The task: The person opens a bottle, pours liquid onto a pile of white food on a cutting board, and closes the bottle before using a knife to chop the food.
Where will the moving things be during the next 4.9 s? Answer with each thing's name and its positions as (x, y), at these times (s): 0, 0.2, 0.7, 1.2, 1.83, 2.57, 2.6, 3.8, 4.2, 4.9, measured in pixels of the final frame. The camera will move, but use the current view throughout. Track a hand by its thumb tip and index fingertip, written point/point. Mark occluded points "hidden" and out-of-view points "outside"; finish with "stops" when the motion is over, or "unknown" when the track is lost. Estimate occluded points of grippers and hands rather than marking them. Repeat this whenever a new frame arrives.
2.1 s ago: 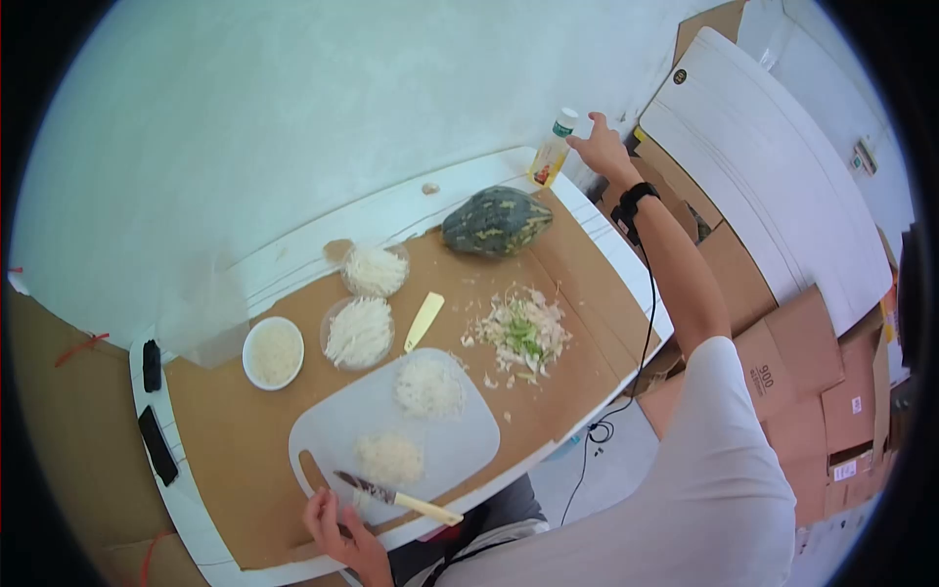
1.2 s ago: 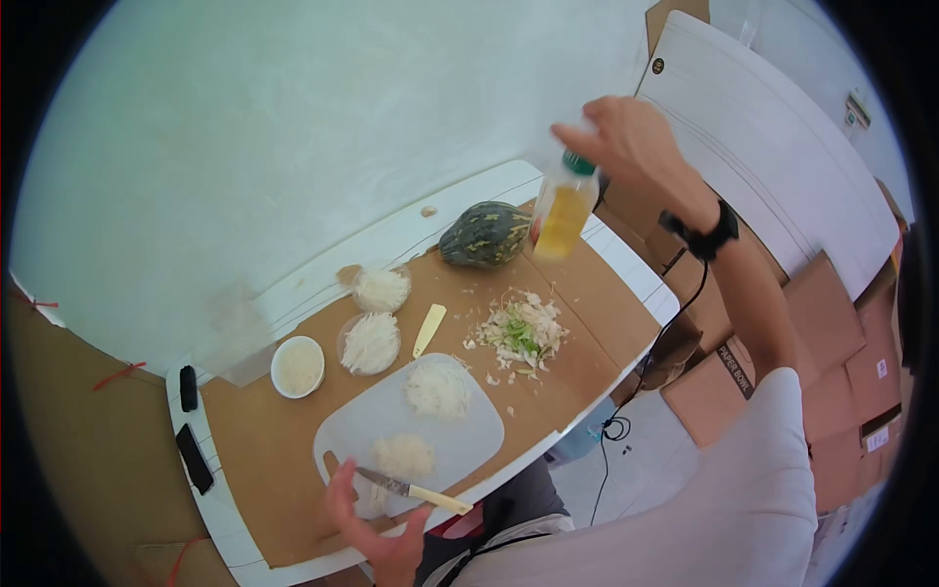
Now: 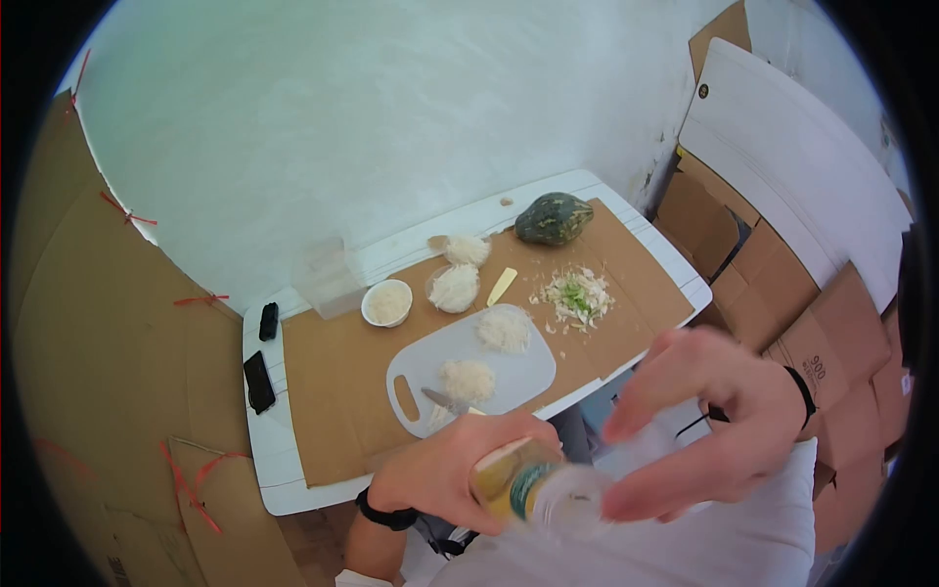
plastic bottle of yellow tea with green label: (522, 486) (514, 531) (453, 542) (391, 553) (535, 483) (554, 432) (556, 425) (592, 172) (576, 173) (529, 199)
white bottle cap: (577, 508) (719, 357) (699, 383) (669, 432) hidden hidden hidden (616, 146) (590, 142) hidden
left hand: (513, 525)/(558, 450) (510, 549)/(555, 463) (481, 474)/(495, 444) (415, 392)/(376, 328) (553, 485)/(547, 417) (558, 482)/(566, 436) (559, 473)/(562, 427) (405, 421)/(383, 406) (410, 419)/(386, 406) (430, 422)/(421, 405)
right hand: (643, 517)/(598, 507) (724, 411)/(677, 322) (689, 415)/(674, 351) (645, 473)/(646, 397) (604, 545)/(587, 508) (579, 410)/(630, 397) (580, 395)/(630, 388) (602, 153)/(614, 139) (581, 148)/(590, 133) (532, 370)/(535, 352)

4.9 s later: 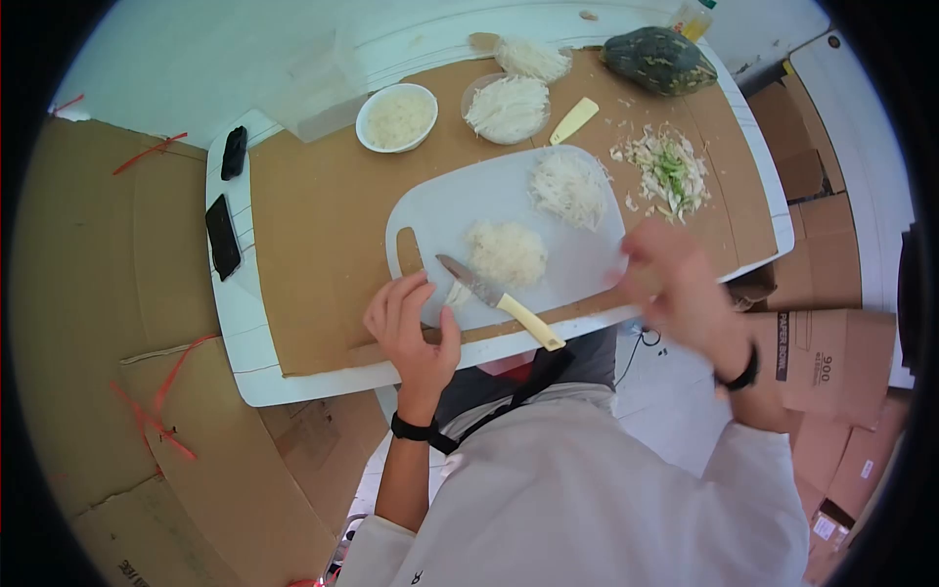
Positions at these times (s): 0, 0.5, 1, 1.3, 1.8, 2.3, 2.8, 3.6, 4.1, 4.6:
knife with cream handle: (500, 299) (499, 301) (501, 301) (505, 305) (501, 309) (498, 314) (494, 319) (511, 323) (516, 308) (518, 305)
left hand: (444, 310)/(434, 287) (465, 304)/(456, 302) (462, 304)/(459, 298) stops
right hand: (616, 280)/(630, 256) (528, 330)/(538, 315) (523, 330)/(538, 326) (522, 335)/(538, 334) (518, 336)/(536, 336) (518, 331)/(534, 341) (512, 342)/(532, 348) (531, 344)/(549, 356) (542, 324)/(555, 341) (542, 319)/(555, 339)

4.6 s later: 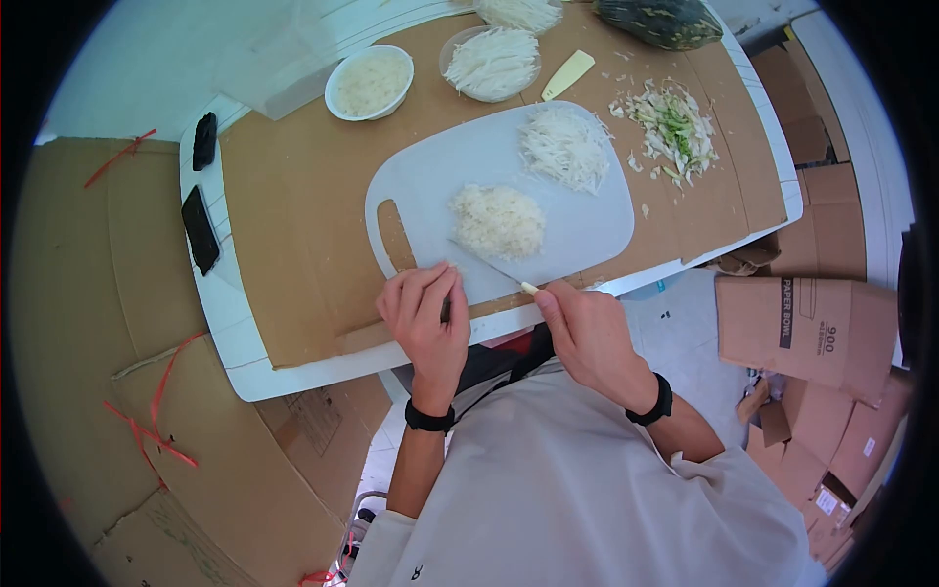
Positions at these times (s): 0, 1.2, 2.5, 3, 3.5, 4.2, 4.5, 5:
knife with cream handle: (515, 279) (495, 293) (522, 277) (484, 280) (500, 275) (502, 273) (498, 281) (505, 275)
right hand: (542, 294)/(557, 314) (514, 308)/(531, 299) (549, 317)/(544, 316) (512, 303)/(522, 298) (531, 301)/(538, 294) (533, 298)/(529, 285) stops

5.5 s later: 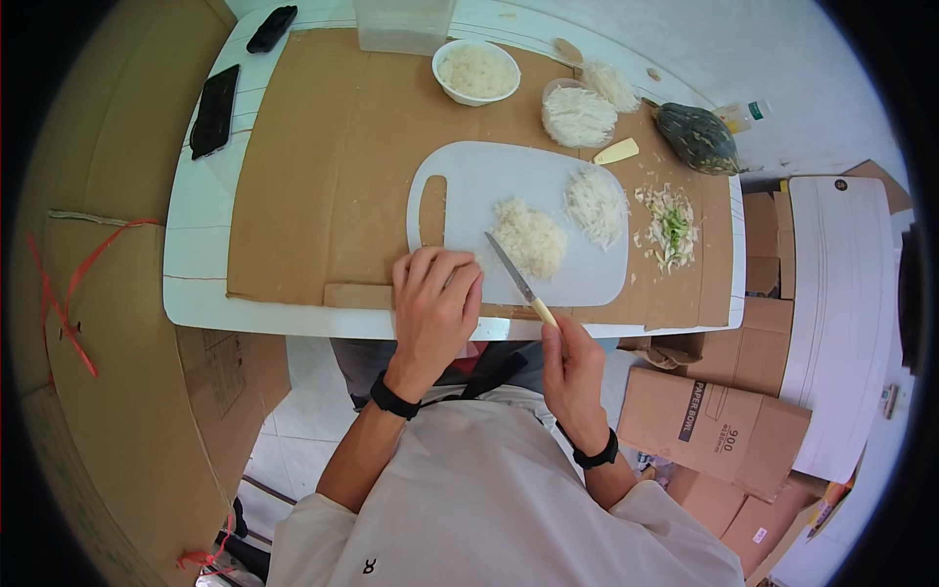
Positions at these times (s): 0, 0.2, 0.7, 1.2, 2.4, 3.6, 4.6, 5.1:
knife with cream handle: (530, 295) (521, 300) (527, 300) (530, 298) (509, 302) (512, 304) (492, 305) (490, 299)
right hand: (547, 327)/(545, 319) (543, 329)/(541, 323) (548, 328)/(545, 326) (546, 327)/(553, 338) (530, 324)/(523, 347) (533, 329)/(526, 352) (503, 334)/(505, 356) (500, 328)/(502, 351)

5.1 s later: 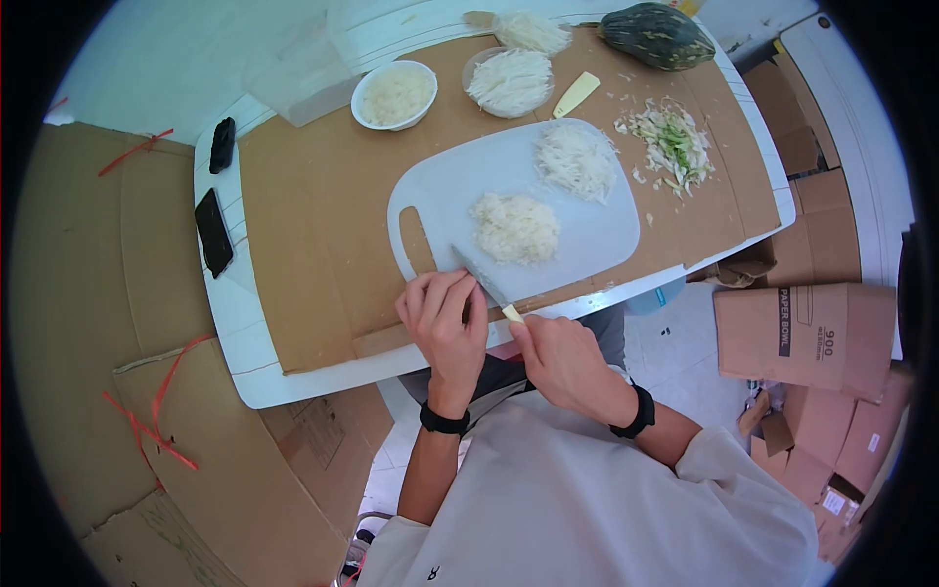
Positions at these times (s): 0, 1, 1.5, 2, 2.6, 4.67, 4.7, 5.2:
knife with cream handle: (500, 301) (536, 303) (520, 300) stops
right hand: (516, 327)/(532, 346) (559, 322)/(566, 352) (547, 318)/(559, 347) (548, 313)/(559, 340) (547, 311)/(558, 333) stops

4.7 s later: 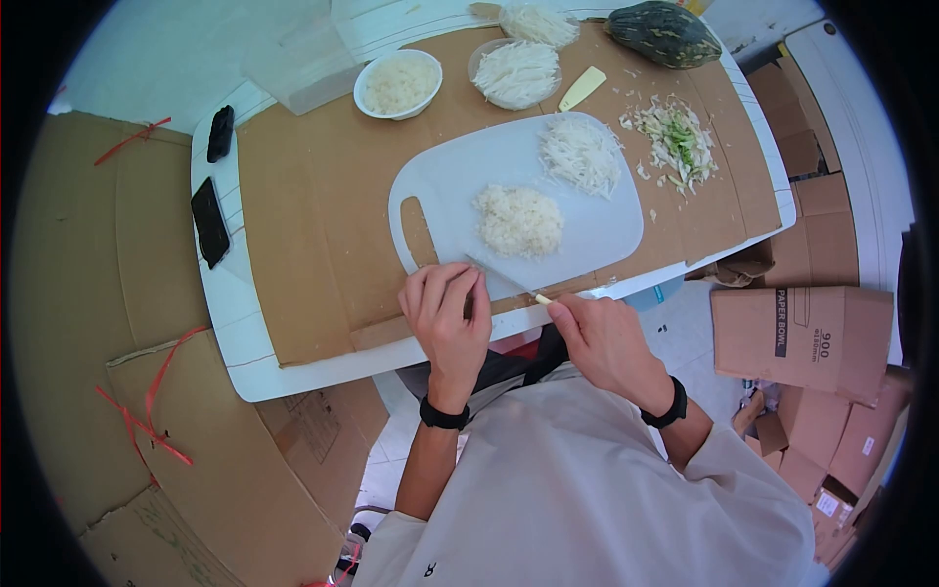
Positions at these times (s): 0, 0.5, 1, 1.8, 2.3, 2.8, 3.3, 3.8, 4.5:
knife with cream handle: (528, 291) (523, 290) (527, 290) (527, 291) (557, 294) (534, 275) (531, 286) (519, 295) (513, 300)
right hand: (556, 305)/(568, 323) (551, 305)/(565, 326) (553, 306)/(570, 325) (554, 306)/(569, 323) (580, 309)/(593, 334) (558, 290)/(570, 313) (560, 302)/(565, 325) (548, 315)/(557, 334) (530, 326)/(551, 340)

